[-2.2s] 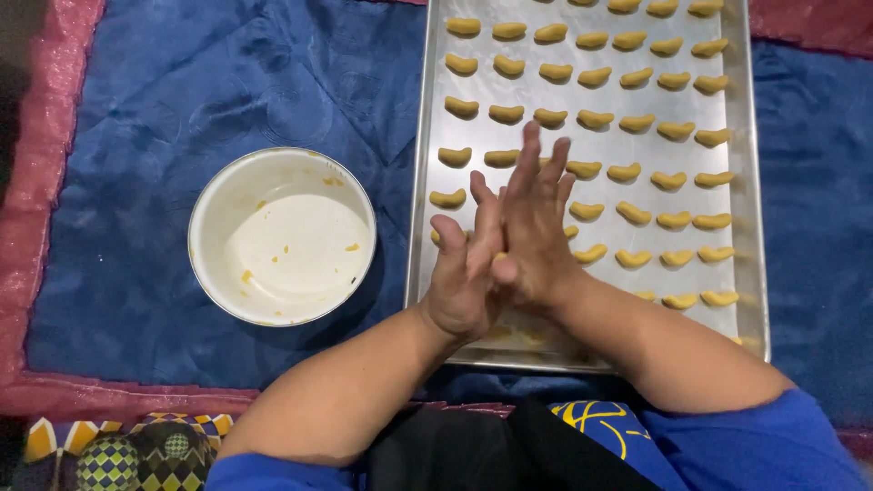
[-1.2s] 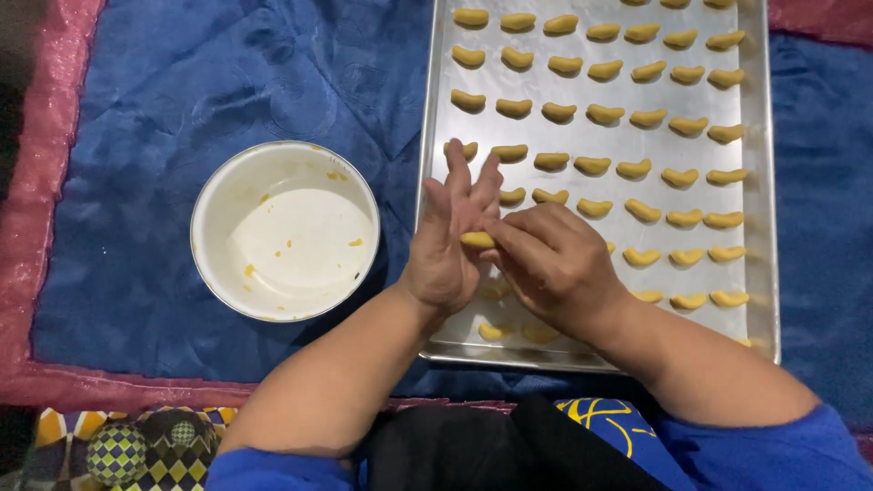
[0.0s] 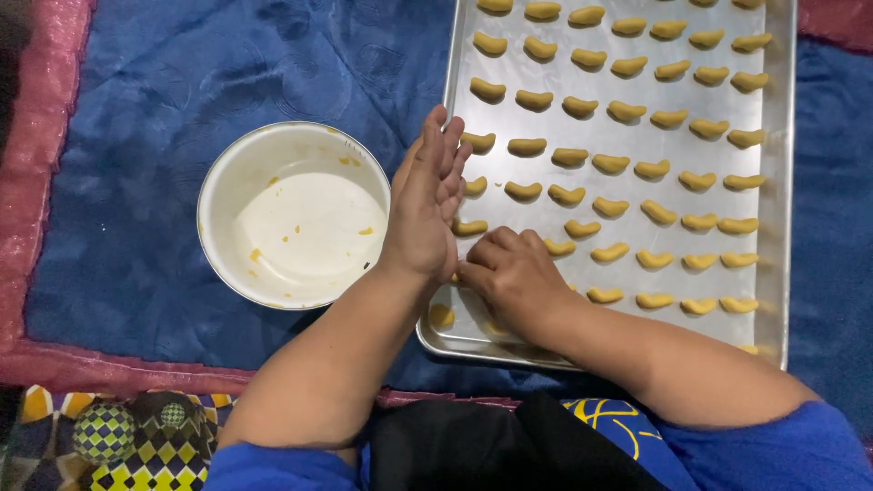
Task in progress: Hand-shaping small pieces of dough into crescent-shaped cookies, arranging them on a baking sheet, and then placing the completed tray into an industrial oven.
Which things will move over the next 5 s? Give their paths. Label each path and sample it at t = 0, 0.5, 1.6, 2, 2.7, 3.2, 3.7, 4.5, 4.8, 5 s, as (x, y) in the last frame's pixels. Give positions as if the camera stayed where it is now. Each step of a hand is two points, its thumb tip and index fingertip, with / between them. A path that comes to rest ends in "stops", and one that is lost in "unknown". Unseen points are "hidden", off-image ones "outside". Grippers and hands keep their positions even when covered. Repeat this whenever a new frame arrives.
yellow crescent dough piece: (441, 316) hidden hidden hidden hidden hidden hidden hidden (508, 253) (495, 245)
left hand: (426, 129)/(437, 106) (437, 128)/(463, 115) (439, 183)/(539, 171) (414, 184)/(521, 168) (433, 206)/(523, 175) (438, 204)/(525, 166) (445, 207)/(512, 166) (462, 186)/(536, 156) (411, 185)/(522, 160) (399, 182)/(501, 149)
right hand: (458, 273)/(462, 275) (437, 324)/(443, 321) (459, 353)/(489, 204) (469, 365)/(499, 214) (465, 388)/(487, 242) (518, 267)/(569, 124) (478, 373)/(517, 208) (486, 350)/(527, 195) (538, 273)/(539, 159) (492, 268)/(501, 228)

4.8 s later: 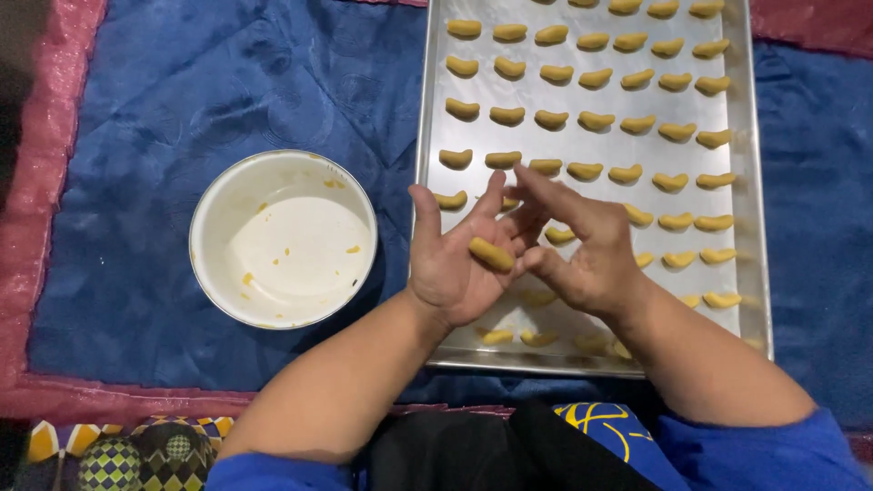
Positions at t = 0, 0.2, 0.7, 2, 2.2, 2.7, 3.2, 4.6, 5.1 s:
yellow crescent dough piece: (491, 254) (477, 246) hidden (433, 314) stops
left hand: (395, 191)/(502, 164) (382, 188)/(482, 154) (529, 223)/(481, 156) (461, 231)/(415, 175) (445, 228)/(407, 174) (434, 257)/(433, 223) (415, 250)/(425, 231) (480, 293)/(481, 238) (421, 251)/(408, 198)
right hand: (519, 271)/(516, 161) (476, 270)/(483, 230) (483, 270)/(487, 274) (491, 290)/(494, 262) (587, 249)/(586, 234) (578, 256)/(579, 235) (553, 262)/(559, 249) (667, 274)/(668, 254) (644, 261)/(649, 245)

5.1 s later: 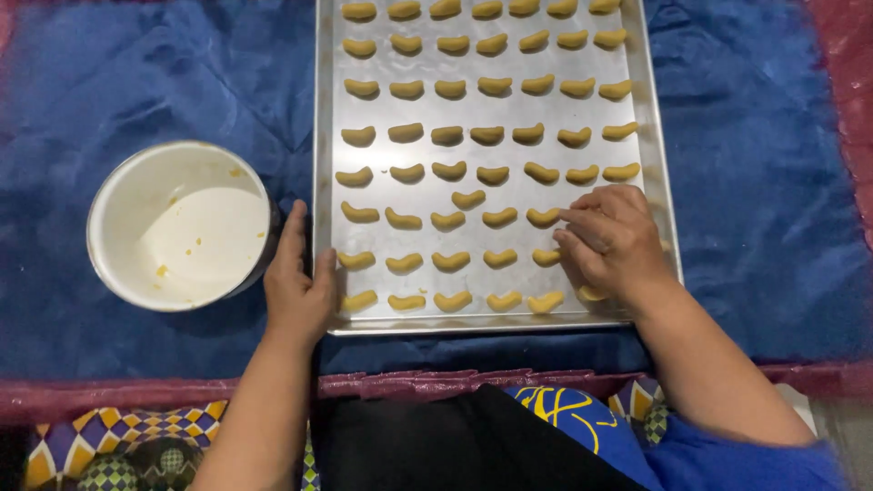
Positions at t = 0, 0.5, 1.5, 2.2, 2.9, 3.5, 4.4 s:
metal baking tray: (488, 123) (488, 123) (476, 141) (490, 104) (492, 112) (486, 118) (461, 124)
yellow crescent dough piece: (356, 261) (356, 261) (365, 296) (400, 292) (405, 303) (414, 318) (353, 313)
yellow crescent dough piece: (359, 300) (359, 300) (367, 341) (402, 334) (406, 345) (417, 358) (358, 353)
left hand: (330, 258)/(301, 209) (305, 271)/(280, 226) (320, 282)/(295, 241) (327, 263)/(305, 228) (352, 284)/(326, 252) (365, 285)/(343, 292) (323, 272)/(312, 277)
right hand: (557, 231)/(558, 214) (546, 261)/(544, 239) (652, 175)/(668, 187) (676, 142)/(677, 149) (679, 146)/(679, 164) (669, 155)/(669, 175) (640, 154)/(640, 177)

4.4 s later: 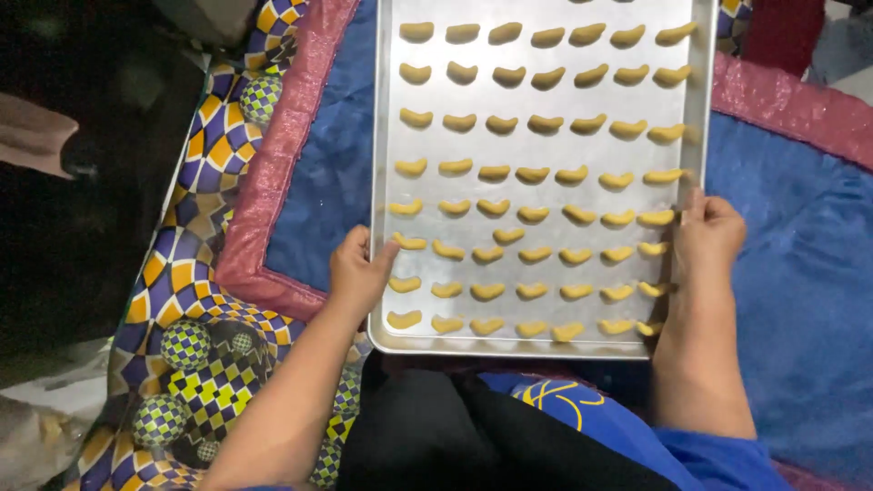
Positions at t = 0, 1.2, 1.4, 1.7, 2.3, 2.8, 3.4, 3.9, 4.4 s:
metal baking tray: (542, 134) (546, 129) (541, 143) (535, 141) (537, 137) (536, 116) (524, 104) (519, 98) (526, 84)
yellow crescent dough piece: (405, 284) (424, 288) (423, 292) (418, 292) (420, 290) (404, 270) (399, 269) (389, 262) (387, 248)
yellow crescent dough piece: (404, 319) (424, 321) (423, 325) (418, 325) (419, 322) (403, 306) (400, 307) (390, 298) (386, 284)
left hand: (392, 249)/(382, 251) (405, 250)/(399, 249) (406, 255)/(401, 254) (402, 254)/(396, 253) (404, 254)/(396, 254) (392, 232)/(388, 227) (385, 226)/(384, 218) (378, 212)/(375, 214) (373, 206)/(371, 201)
right hand: (696, 194)/(689, 213) (690, 189)/(689, 207) (682, 193)/(683, 212) (682, 192)/(683, 208) (670, 191)/(669, 209) (673, 178)/(662, 196) (665, 170)/(658, 190) (662, 166)/(655, 187) (667, 168)/(659, 181)

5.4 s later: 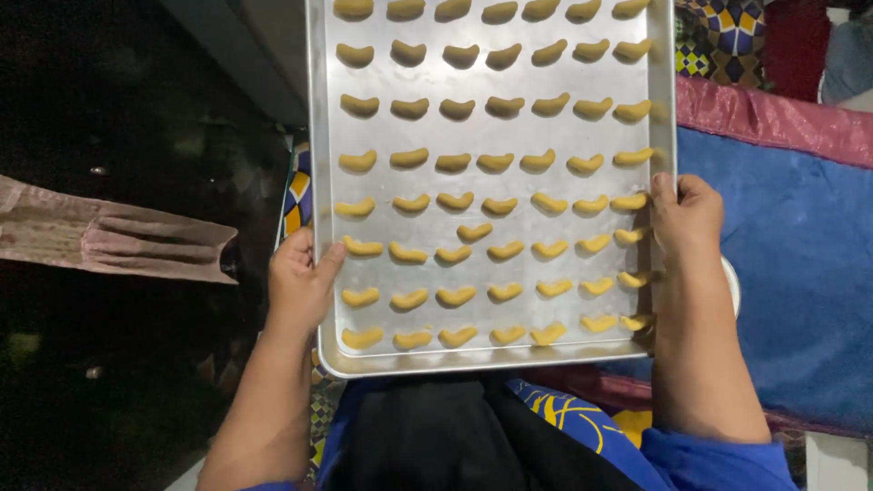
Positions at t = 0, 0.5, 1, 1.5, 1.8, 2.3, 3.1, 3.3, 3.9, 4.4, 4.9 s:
metal baking tray: (496, 120) (480, 114) (472, 103) (457, 120) (447, 122) (442, 135) (465, 219) (470, 214) (495, 166) outside outside
yellow crescent dough piece: (360, 296) (347, 289) (329, 293) (318, 320) (307, 335) (306, 350) (333, 452) (327, 454) (323, 409) (327, 222) (229, 113)
yellow crescent dough piece: (362, 338) (350, 329) (332, 335) (323, 362) (314, 378) (313, 390) (346, 481) (340, 483) (328, 441) (335, 276) (244, 185)
left hand: (339, 252)/(336, 237) (337, 246)/(335, 240) (326, 244)/(325, 239) (317, 241)/(318, 237) (318, 239)/(316, 234) (311, 241)/(311, 235) (304, 254)/(300, 262) (294, 253)/(292, 261) (266, 188)/(264, 199) (321, 295)/(321, 295) (271, 232)/(276, 204)
right hand: (662, 181)/(659, 197) (655, 179)/(651, 190) (644, 181)/(642, 188) (644, 168)/(643, 174) (648, 163)/(646, 170) (653, 156)/(649, 166) (660, 122)/(669, 122) (667, 127)/(685, 119) (657, 104)/(678, 92) (662, 265)/(653, 260) (630, 200)/(610, 182)

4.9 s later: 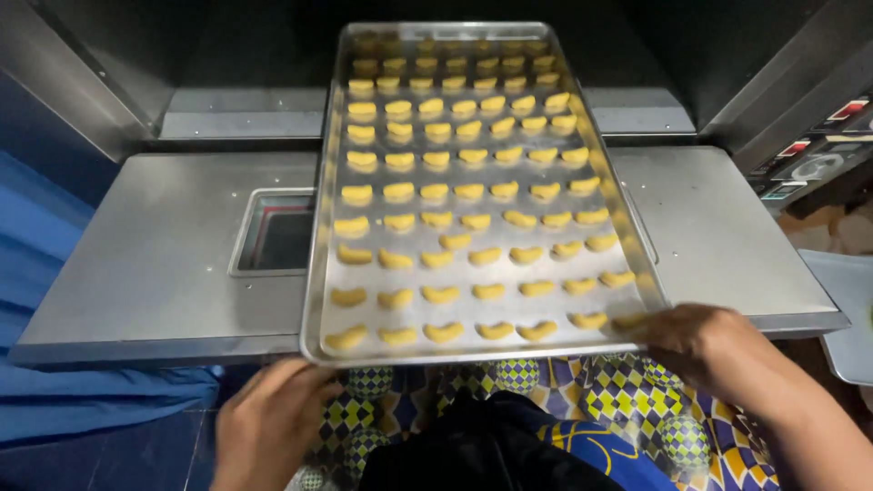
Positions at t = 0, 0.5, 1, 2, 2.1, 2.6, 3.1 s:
metal baking tray: (461, 166) (308, 117) (256, 59) outside outside outside hidden
yellow crescent dough piece: (349, 296) (212, 230) (172, 101) (183, 52) (183, 52) (183, 52) hidden
yellow crescent dough piece: (346, 338) (226, 258) (181, 118) (190, 68) (190, 68) (190, 68) hidden
steel oven door with window: (443, 239) (443, 239) (443, 239) (376, 214) (352, 221) (303, 293) (382, 124)
left hand: (323, 398)/(332, 372) (264, 301)/(278, 289) (208, 146)/(206, 152) (393, 357)/(380, 345) (382, 362)/(366, 348) (305, 431)/(285, 402) (261, 139)/(272, 83)
right hand: (650, 357)/(626, 341) (534, 241)/(512, 231) (434, 117)/(441, 116) (495, 323)/(495, 312) (481, 324)/(479, 313) (475, 331)/(470, 309) (581, 163)/(580, 120)

